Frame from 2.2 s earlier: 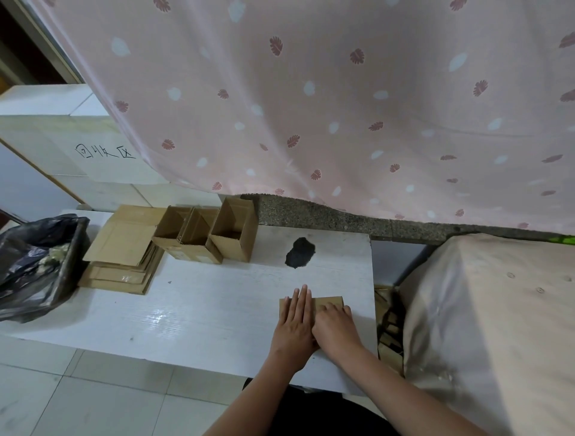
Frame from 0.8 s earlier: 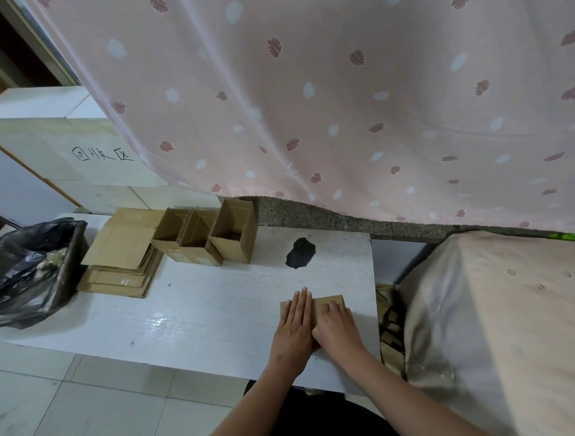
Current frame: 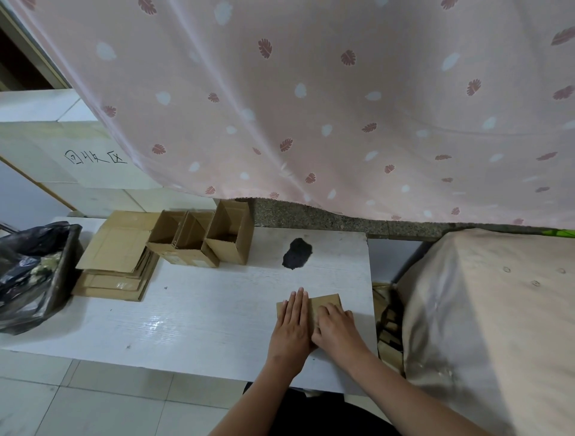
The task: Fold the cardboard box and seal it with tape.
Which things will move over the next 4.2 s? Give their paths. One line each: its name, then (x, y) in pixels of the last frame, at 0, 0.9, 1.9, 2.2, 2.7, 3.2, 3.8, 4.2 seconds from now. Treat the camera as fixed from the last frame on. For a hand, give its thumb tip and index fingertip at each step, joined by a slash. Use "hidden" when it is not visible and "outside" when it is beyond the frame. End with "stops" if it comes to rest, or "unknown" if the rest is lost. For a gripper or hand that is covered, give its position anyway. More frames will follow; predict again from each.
small brown cardboard box: (311, 316) (311, 316) (313, 316) (314, 317) (297, 318) (322, 308) (315, 310) (314, 311)
strip of clear packing tape: hidden hidden hidden (350, 304) (337, 308) (341, 292) (330, 305) (318, 315)
left hand: (312, 329)/(300, 292) (325, 353)/(303, 312) (323, 330)/(300, 290) (326, 331)/(299, 289) (317, 331)/(321, 284) (316, 330)/(305, 295) (321, 324)/(303, 286) (322, 322)/(304, 289)
right hand: (319, 324)/(318, 314) (321, 323)/(317, 316) (333, 323)/(326, 304) (370, 301)/(358, 299) (335, 308)/(337, 309) (357, 282)/(360, 285) (344, 305)/(331, 303) (322, 317)/(319, 313)

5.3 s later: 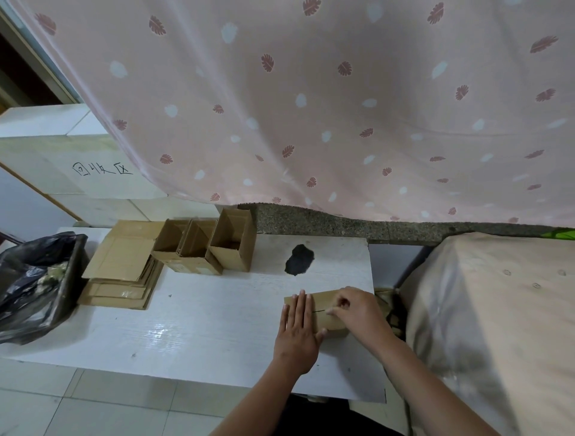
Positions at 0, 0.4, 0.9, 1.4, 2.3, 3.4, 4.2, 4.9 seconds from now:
small brown cardboard box: (318, 316) (319, 315) (319, 315) (319, 316) (318, 315) (330, 315) (319, 315) (320, 314)
strip of clear packing tape: (331, 310) (341, 307) (348, 306) (348, 306) (351, 304) (339, 302) (325, 312) (324, 313)
left hand: (325, 326)/(307, 294) (325, 326)/(307, 294) (325, 327)/(307, 294) (324, 326)/(306, 294) (323, 325)/(304, 294) (321, 340)/(311, 294) (326, 335)/(306, 309) (327, 326)/(304, 310)
right hand: (325, 310)/(337, 311) (339, 305)/(340, 300) (347, 311)/(344, 307) (356, 302)/(347, 303) (351, 307)/(350, 300) (333, 303)/(330, 302) (317, 318)/(327, 311) (318, 316)/(326, 311)

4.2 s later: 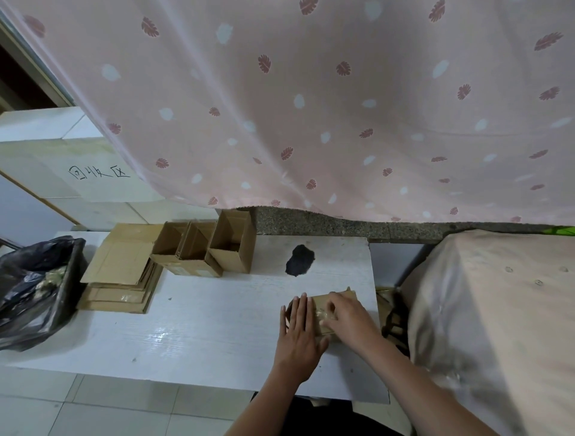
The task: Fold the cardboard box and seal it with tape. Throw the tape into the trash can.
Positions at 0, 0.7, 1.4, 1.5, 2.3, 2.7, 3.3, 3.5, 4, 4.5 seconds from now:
strip of clear packing tape: (327, 314) (326, 315) (322, 313) (309, 306) (136, 351) (43, 353) (5, 285) (17, 274) (38, 277) (37, 280)
left hand: (329, 337)/(307, 311) (329, 328)/(305, 312) (302, 320)/(290, 296) (287, 314)/(275, 293) (77, 357)/(79, 345) outside outside outside outside outside
right hand: (319, 320)/(329, 313) (320, 318)/(328, 313) (314, 313)/(316, 305) (304, 307)/(304, 302) (125, 358)/(125, 343) (36, 366)/(40, 350) (7, 291)/(4, 286) (14, 281)/(14, 273) (41, 273)/(44, 270) (46, 273)/(46, 268)

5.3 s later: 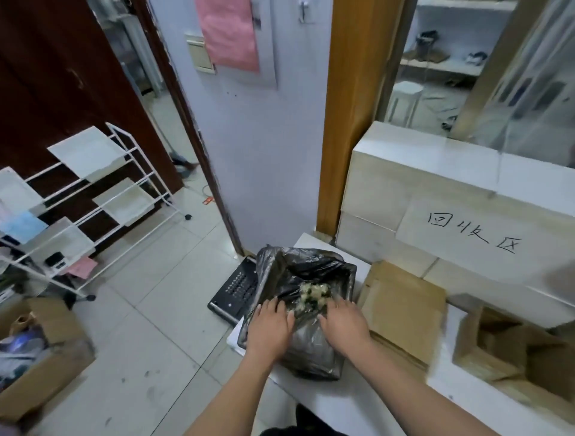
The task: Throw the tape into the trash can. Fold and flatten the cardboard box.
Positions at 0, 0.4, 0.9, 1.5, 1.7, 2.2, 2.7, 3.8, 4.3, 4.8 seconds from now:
left hand: (290, 309)/(282, 303) (359, 355)/(345, 343) outside outside outside outside outside outside outside outside
right hand: (320, 312)/(330, 295) (384, 372)/(396, 363) outside outside outside outside outside outside outside outside

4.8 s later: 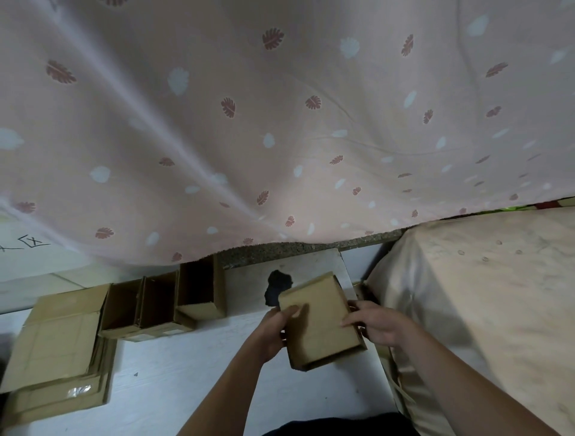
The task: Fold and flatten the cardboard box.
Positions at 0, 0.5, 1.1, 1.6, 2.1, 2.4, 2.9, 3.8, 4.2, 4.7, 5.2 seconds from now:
small brown cardboard box: (321, 322) (314, 322) (320, 346) (326, 341) (325, 335) (325, 336) (321, 316) (326, 313) (320, 338) (323, 358) (319, 356)
left hand: (298, 303)/(294, 307) (286, 310)/(286, 307) (325, 330)/(302, 316) (320, 329)/(307, 318) (309, 326)/(288, 296) (315, 325)/(290, 303) (313, 323)/(294, 318) (304, 304)/(309, 305) (301, 349)/(303, 340) (318, 384)/(309, 355) (318, 357)/(308, 334)
right hand: (338, 326)/(333, 312) (339, 303)/(330, 302) (324, 311)/(343, 309) (325, 321)/(332, 324) (347, 310)/(347, 321) (317, 303)/(321, 310) (333, 314)/(352, 299) (360, 283)/(349, 295) (345, 347)/(353, 346) (346, 360)/(371, 360) (333, 352)/(337, 327)

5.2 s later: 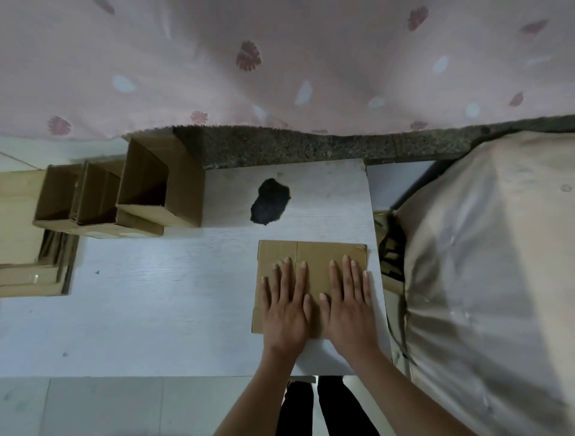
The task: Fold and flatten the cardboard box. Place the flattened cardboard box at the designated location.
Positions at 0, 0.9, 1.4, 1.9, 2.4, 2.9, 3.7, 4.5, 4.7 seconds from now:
small brown cardboard box: (312, 289) (307, 294) (287, 312) (157, 417) outside outside outside outside outside
left hand: (305, 294)/(298, 265) (303, 295)/(295, 261) (292, 337)/(249, 364) outside outside outside outside outside outside
right hand: (324, 292)/(338, 263) (345, 290)/(363, 289) (323, 317)/(331, 307) (215, 378)/(220, 363) outside outside outside outside outside

